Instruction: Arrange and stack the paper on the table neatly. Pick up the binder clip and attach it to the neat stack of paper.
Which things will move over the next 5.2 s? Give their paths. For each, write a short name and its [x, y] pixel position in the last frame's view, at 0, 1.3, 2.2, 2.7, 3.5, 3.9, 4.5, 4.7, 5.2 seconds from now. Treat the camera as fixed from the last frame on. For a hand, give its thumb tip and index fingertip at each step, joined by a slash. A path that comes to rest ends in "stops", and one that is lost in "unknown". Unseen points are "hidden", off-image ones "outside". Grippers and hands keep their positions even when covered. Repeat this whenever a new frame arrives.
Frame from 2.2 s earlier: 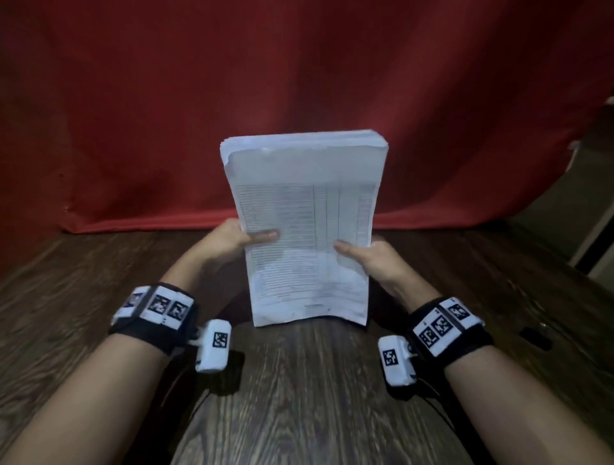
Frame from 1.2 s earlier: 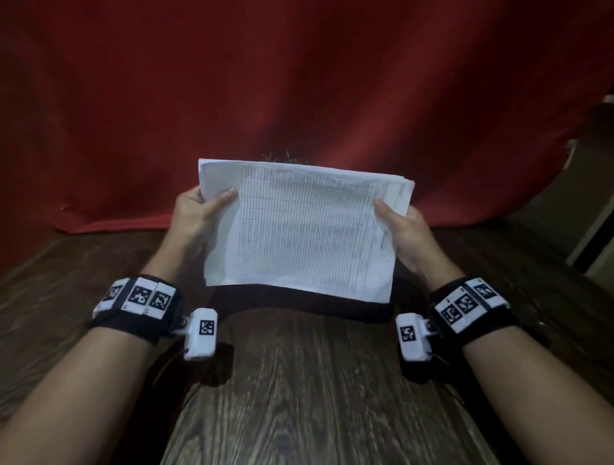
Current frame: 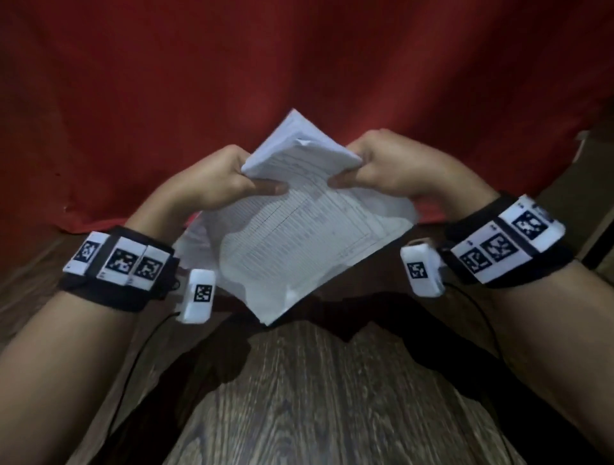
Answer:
stack of printed paper: [297, 221] [313, 220] [313, 229] [319, 283] [305, 310] stops
black binder clip: [542, 336] [542, 336] [542, 336] [542, 336] [542, 336] [533, 323] [520, 305] [516, 299] [348, 194]
left hand: [287, 194]/[281, 194] [276, 200]/[282, 194] [280, 203]/[282, 197] [292, 233]/[292, 239] [264, 281]/[261, 286] [270, 287]/[265, 289] [267, 283]/[261, 285] [276, 251]/[264, 253] [335, 191]/[339, 187]
right hand: [328, 186]/[337, 189] [356, 200]/[354, 193] [352, 219]/[347, 212] [352, 243]/[348, 243] [352, 273]/[347, 278] [447, 283]/[455, 286] [531, 339]/[539, 331] [502, 298]/[511, 303] [347, 190]/[343, 181]

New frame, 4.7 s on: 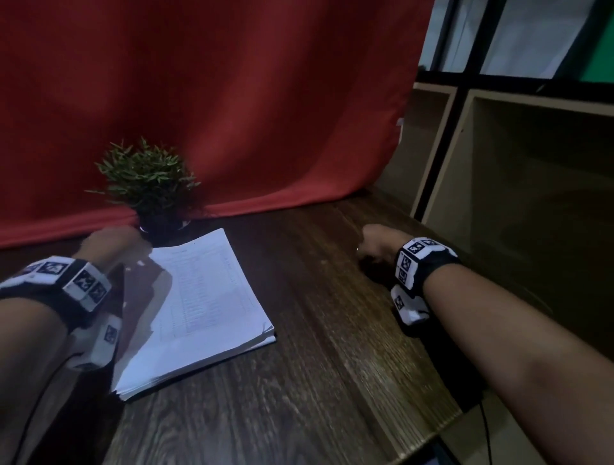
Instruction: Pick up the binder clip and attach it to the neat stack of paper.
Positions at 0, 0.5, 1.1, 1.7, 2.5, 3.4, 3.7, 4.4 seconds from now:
black binder clip: [360, 250] [196, 176] [147, 162] [139, 157] [125, 169] [128, 165] [135, 167] [134, 184]
left hand: [148, 252]/[134, 258] [195, 178]/[200, 173] [169, 179]/[162, 162] [157, 173]/[156, 161] [142, 173]/[150, 185] [127, 160]/[128, 153] [141, 159]/[158, 179] [154, 194]/[152, 190]
right hand: [360, 254]/[366, 256] [207, 175]/[203, 167] [170, 161]/[166, 160] [162, 180]/[166, 185] [157, 181]/[156, 186] [158, 181]/[153, 186] [167, 177]/[163, 182] [163, 191]/[171, 184]

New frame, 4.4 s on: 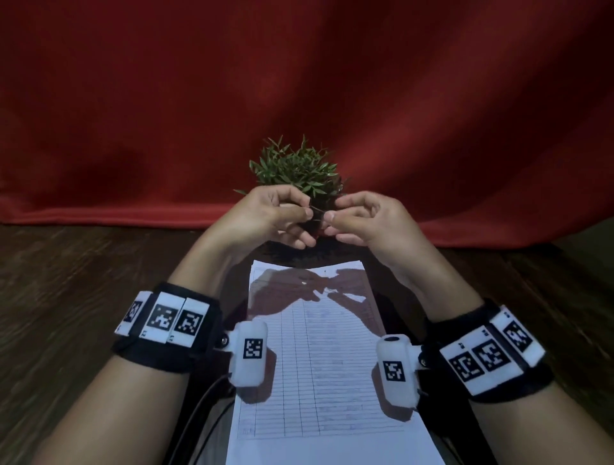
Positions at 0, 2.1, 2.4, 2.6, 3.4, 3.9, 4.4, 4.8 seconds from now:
stack of printed paper: [319, 353] [328, 351] [326, 350] [320, 350] [329, 227] [327, 241] [324, 244] [316, 253]
black binder clip: [318, 215] [369, 296] [369, 296] [372, 297] [413, 174] [409, 186] [410, 203] [401, 218]
right hand: [326, 215]/[334, 205] [366, 279]/[371, 296] [366, 278]/[379, 296] [361, 286]/[371, 294] [421, 192]/[417, 172] [429, 203]/[412, 180] [420, 225]/[414, 197] [414, 237]/[405, 210]

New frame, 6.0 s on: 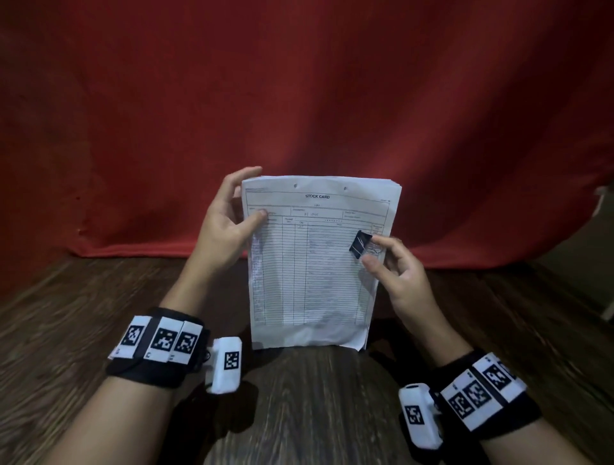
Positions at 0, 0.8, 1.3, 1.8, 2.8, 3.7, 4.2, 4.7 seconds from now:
black binder clip: [360, 244] [357, 248] [324, 153] [261, 164] [274, 164] [265, 182] [263, 179] [281, 183]
left hand: [264, 214]/[258, 175] [266, 212]/[265, 206] [265, 215]/[264, 209] [266, 210]/[270, 201] [266, 208]/[271, 195] [271, 205]/[273, 198] [268, 212]/[267, 191] [283, 171]/[286, 167]
right hand: [364, 260]/[365, 239] [361, 262]/[361, 243] [330, 173]/[332, 125] [272, 154]/[273, 154] [306, 136]/[303, 148] [278, 158]/[287, 160] [281, 187]/[295, 182] [294, 185]/[304, 192]

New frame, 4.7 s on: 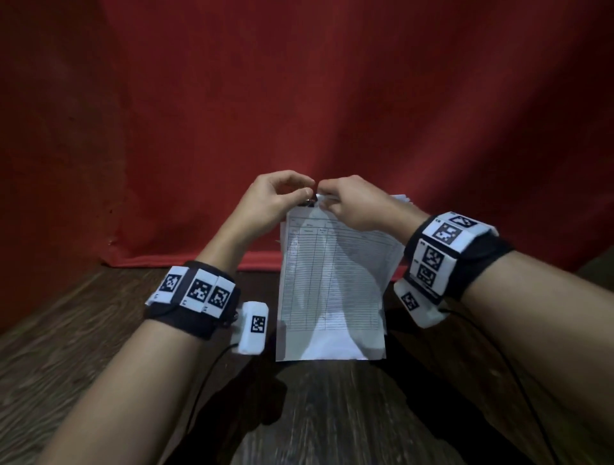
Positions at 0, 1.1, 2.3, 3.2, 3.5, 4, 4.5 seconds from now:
stack of printed paper: [336, 278] [340, 280] [332, 286] [329, 298] [328, 310] [316, 317] [313, 321]
black binder clip: [309, 200] [306, 203] [312, 196] [310, 212] [322, 184] [392, 270] [396, 267]
left hand: [311, 189]/[313, 185] [302, 218]/[299, 199] [313, 226]/[321, 220] [308, 233]/[314, 227] [301, 244]/[308, 241] [281, 256]/[285, 253] [279, 256]/[284, 252]
right hand: [321, 203]/[331, 210] [325, 206]/[333, 215] [312, 191]/[310, 182] [311, 211]/[311, 203] [324, 189]/[329, 182] [388, 262]/[384, 264] [366, 273]/[365, 276]

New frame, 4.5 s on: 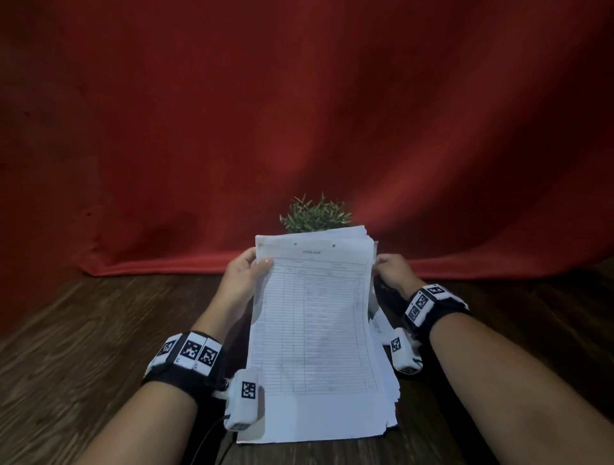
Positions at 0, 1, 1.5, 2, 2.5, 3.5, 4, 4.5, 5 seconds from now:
stack of printed paper: [315, 331] [329, 268] [322, 276] [320, 279] [325, 254] [325, 265] [329, 260] [357, 220] [348, 214]
black binder clip: [409, 267] [425, 259] [402, 262] [396, 275] [406, 254] [400, 290] [397, 306] [422, 273] [413, 283]
left hand: [271, 260]/[276, 255] [275, 194]/[276, 198] [262, 212]/[249, 202] [271, 222]/[258, 213] [267, 201]/[258, 194] [289, 255]/[282, 240] [290, 266]/[285, 242] [306, 293]/[310, 287] [299, 284]/[302, 278]
right hand: [373, 272]/[372, 275] [401, 215]/[390, 218] [382, 230]/[383, 226] [374, 242]/[376, 237] [386, 216]/[387, 209] [366, 288]/[370, 286] [378, 277]/[373, 278] [404, 241]/[402, 248] [393, 252]/[390, 250]

